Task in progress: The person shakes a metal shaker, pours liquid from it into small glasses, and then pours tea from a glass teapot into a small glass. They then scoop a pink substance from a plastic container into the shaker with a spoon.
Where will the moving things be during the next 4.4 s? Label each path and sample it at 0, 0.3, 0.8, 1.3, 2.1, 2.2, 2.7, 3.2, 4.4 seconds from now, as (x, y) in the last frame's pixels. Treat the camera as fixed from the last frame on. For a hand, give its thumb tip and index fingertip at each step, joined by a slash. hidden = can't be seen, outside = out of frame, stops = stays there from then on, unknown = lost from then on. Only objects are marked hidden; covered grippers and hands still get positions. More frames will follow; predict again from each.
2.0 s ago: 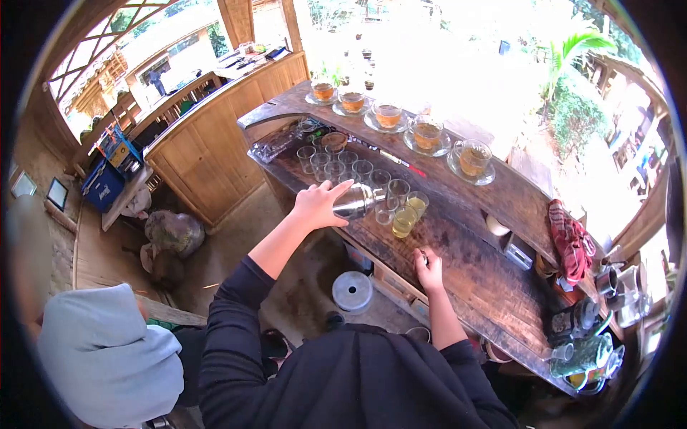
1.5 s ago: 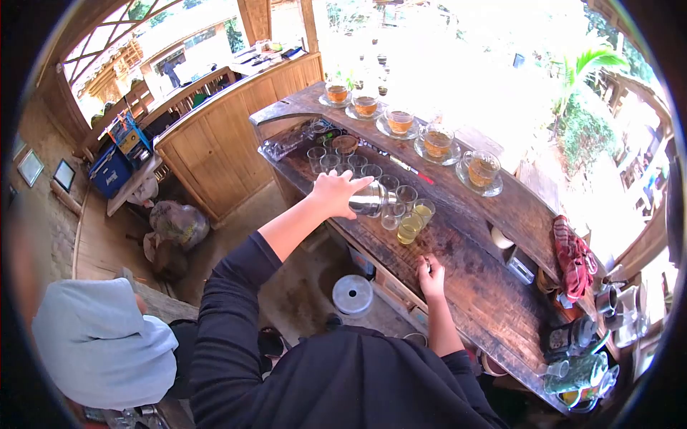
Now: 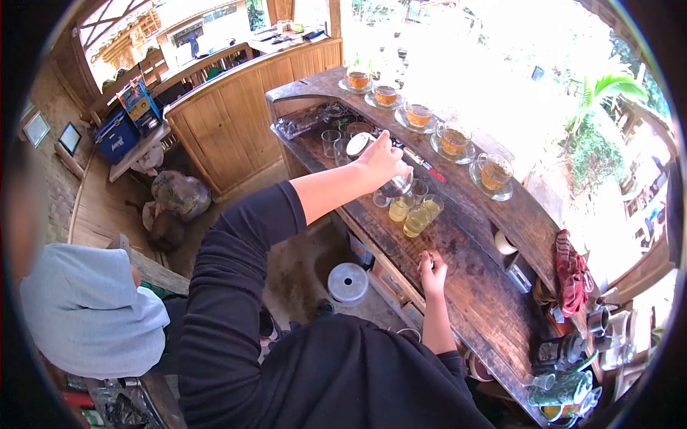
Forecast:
steel cocktail shaker: (378, 166) (375, 170) (370, 171) (365, 165) (282, 233) (288, 238) (322, 247) (403, 276) (526, 314)
small steel shaker cap: (429, 263) (429, 263) (428, 264) (424, 263) (310, 169) (295, 165) (310, 195) (456, 255) (544, 314)
left hand: (387, 169)/(408, 169) (380, 171)/(404, 170) (365, 182)/(400, 173) (358, 186)/(391, 160) (249, 245)/(310, 234) (255, 256)/(312, 237) (285, 263)/(348, 246) (380, 289)/(415, 270) (521, 340)/(524, 300)
right hand: (425, 252)/(421, 258) (425, 252)/(421, 258) (424, 253)/(421, 257) (425, 252)/(421, 256) (309, 176)/(323, 173) (295, 172)/(310, 168) (316, 213)/(332, 207) (438, 267)/(444, 271) (534, 391)/(545, 391)

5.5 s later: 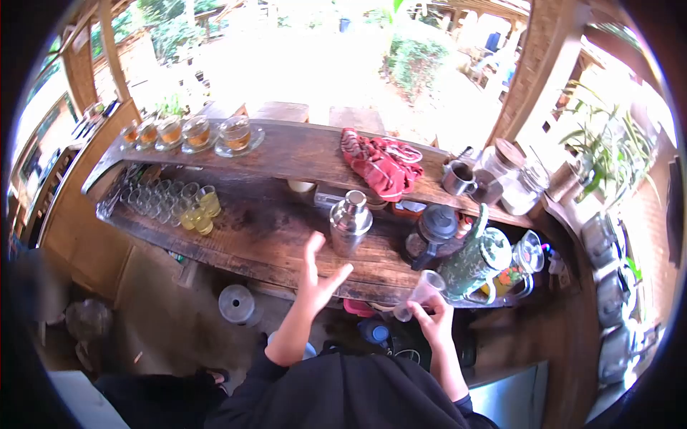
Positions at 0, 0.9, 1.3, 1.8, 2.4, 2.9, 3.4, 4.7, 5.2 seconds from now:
clear plastic jigger: (421, 294) (483, 292) (481, 282) (415, 288) (375, 322) (364, 377) (400, 427) outside outside
glass pitcher with orange fruit print: (517, 262) (517, 262) (517, 263) (517, 278) (556, 296) (550, 278) (480, 288) (440, 337) (438, 345)
left hand: (347, 269)/(319, 235) (446, 305)/(452, 292) (445, 300)/(451, 285) (410, 291)/(412, 270) (386, 308)/(390, 283) (381, 338)/(380, 311) (400, 362)/(397, 322) (407, 385)/(406, 343) (402, 387)/(400, 362)
right hand: (409, 304)/(420, 290) (518, 294)/(520, 285) (532, 278)/(535, 274) (547, 282)/(541, 272) (594, 292)/(586, 270) (607, 263)/(582, 224) (555, 294)/(516, 187) (481, 358)/(482, 231) (466, 367)/(482, 234)

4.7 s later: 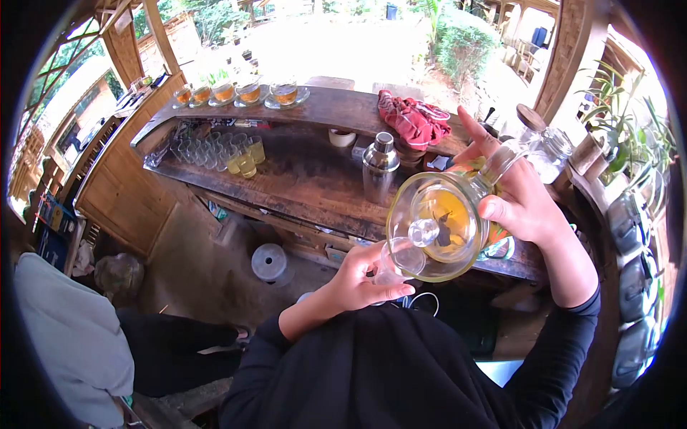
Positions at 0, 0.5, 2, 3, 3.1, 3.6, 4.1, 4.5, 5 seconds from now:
clear plastic jigger: (396, 266) (394, 270) (410, 259) (407, 259) (406, 260) (404, 261) (398, 254) (390, 243) (370, 224)
glass pitcher with orange fruit print: (440, 223) (437, 229) (458, 215) (455, 216) (455, 215) (483, 214) (535, 284) (538, 301) (541, 266)
left hand: (409, 292)/(411, 239) (404, 295)/(405, 265) (419, 285)/(424, 244) (415, 286)/(420, 250) (413, 286)/(419, 247) (413, 287)/(421, 238) (412, 281)/(418, 231) (406, 272)/(410, 223) (385, 243)/(377, 202)
right hand: (470, 217)/(467, 118) (458, 231)/(465, 115) (497, 200)/(485, 122) (495, 201)/(480, 123) (498, 198)/(480, 124) (534, 198)/(505, 143) (595, 293)/(570, 229) (582, 316)/(573, 285) (577, 279)/(570, 267)

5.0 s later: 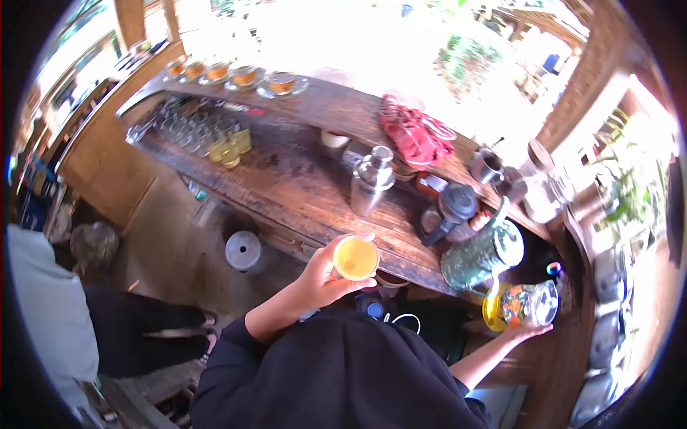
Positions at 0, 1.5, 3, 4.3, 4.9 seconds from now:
clear plastic jigger: (354, 261) (185, 168) (193, 139) (201, 137) (203, 129)
glass pitcher with orange fruit print: (521, 306) (533, 267) stops
left hand: (369, 284)/(366, 236) (199, 171)/(188, 152) (199, 141)/(191, 131) (197, 145)/(200, 128) (195, 136)/(202, 118)
right hand: (553, 327)/(549, 311) (482, 299)/(485, 298) (441, 278)/(441, 289) (439, 276)/(437, 285) (438, 275)/(435, 284)

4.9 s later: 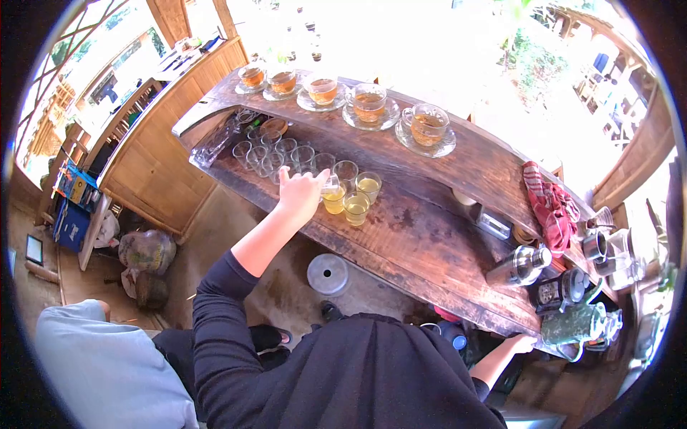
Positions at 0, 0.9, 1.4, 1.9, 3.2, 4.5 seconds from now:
clear plastic jigger: (326, 184) (486, 292) (522, 340) (539, 336) (563, 331) (562, 332)
left hand: (315, 193)/(323, 169) (477, 306)/(486, 289) (515, 349)/(525, 335) (532, 344)/(539, 332) (554, 339)/(560, 328) (552, 319)/(547, 313)
right hand: (537, 334)/(530, 338) (527, 339)/(529, 338) (545, 357)/(559, 355) (572, 341)/(575, 336) (609, 343)/(604, 340) (603, 351)/(599, 347)

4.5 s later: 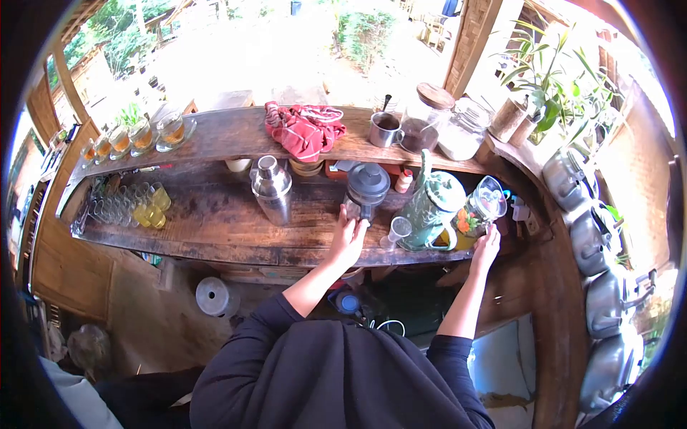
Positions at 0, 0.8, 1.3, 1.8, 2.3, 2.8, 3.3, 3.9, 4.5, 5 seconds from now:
French press with dark lid: (365, 193) (380, 202) stops
small dark spoon: hidden hidden hidden hidden hidden hidden (553, 93) (177, 218) (97, 213) (60, 177)
left hand: (364, 222)/(360, 221) (381, 238)/(373, 228) (265, 214)/(228, 199) (314, 241)/(309, 216) (368, 242)/(375, 226) (354, 221)/(354, 208) (327, 216)/(328, 203) (204, 246)/(216, 222) (101, 235)/(101, 218) (56, 199)/(63, 196)
right hand: (492, 225)/(487, 224) (493, 225)/(487, 226) (495, 227)/(497, 228) (545, 236)/(551, 231) (544, 143)/(546, 140) (530, 114)/(541, 116) (557, 86)/(556, 79) (169, 195)/(145, 187) (97, 228)/(89, 220) (59, 199)/(61, 199)

